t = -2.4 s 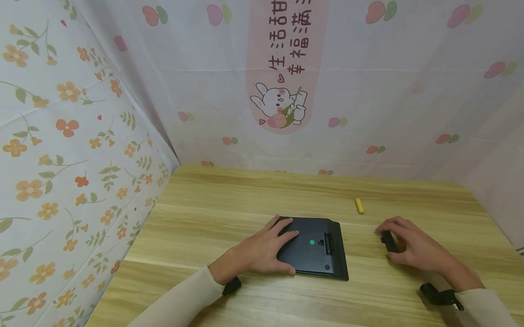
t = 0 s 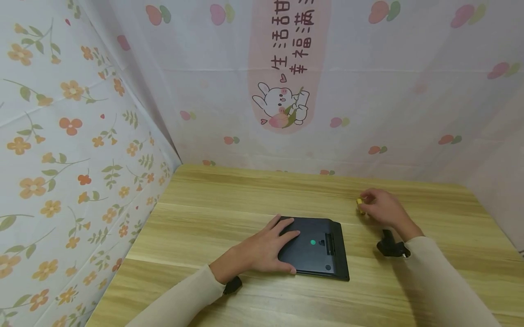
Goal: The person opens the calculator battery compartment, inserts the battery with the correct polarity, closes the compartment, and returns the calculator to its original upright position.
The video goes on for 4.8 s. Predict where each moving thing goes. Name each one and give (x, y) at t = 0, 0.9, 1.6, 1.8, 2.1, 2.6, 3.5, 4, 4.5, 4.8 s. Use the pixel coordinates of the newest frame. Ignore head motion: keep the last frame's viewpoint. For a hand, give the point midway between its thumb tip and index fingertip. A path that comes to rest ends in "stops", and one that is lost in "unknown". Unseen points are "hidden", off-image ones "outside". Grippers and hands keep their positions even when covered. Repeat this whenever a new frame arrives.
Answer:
yellow battery: (360, 205) (361, 205) (362, 206) (361, 207) (361, 210) (361, 215) (354, 221) (358, 220) (349, 224) (339, 231)
right hand: (363, 202) (362, 206) (363, 208) (362, 209) (362, 213) (363, 218) (356, 220) (356, 222) (349, 228) (339, 235)

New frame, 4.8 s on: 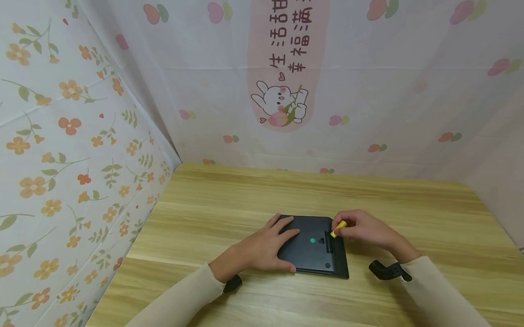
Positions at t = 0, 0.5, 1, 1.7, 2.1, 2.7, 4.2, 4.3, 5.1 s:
yellow battery: (338, 229) (332, 233) (330, 234) (329, 236) (328, 237) (329, 238) stops

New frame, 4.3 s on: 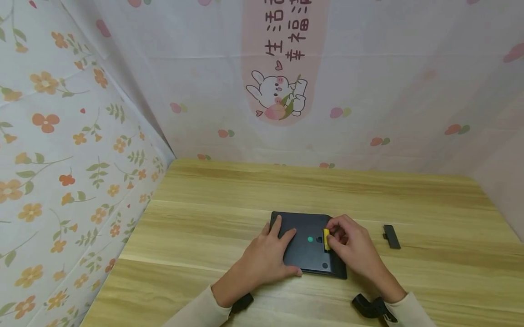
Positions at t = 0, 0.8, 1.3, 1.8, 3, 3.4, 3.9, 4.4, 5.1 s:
right hand: (330, 234) (330, 236) (329, 238) (330, 239) (329, 240) (336, 238) (378, 227) (390, 237) (389, 238)

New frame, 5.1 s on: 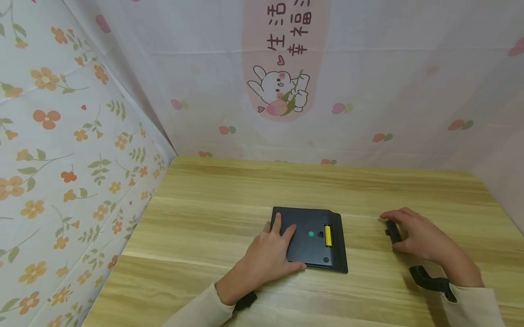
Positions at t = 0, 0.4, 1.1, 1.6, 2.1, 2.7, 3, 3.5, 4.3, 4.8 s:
black battery compartment cover: (394, 232) (393, 231) (391, 230) (384, 229) (374, 228) (360, 230) (354, 232) (344, 235) (335, 235) (334, 235)
right hand: (391, 234) (390, 235) (387, 233) (380, 233) (369, 233) (357, 234) (353, 236) (345, 238) (334, 238) (331, 238)

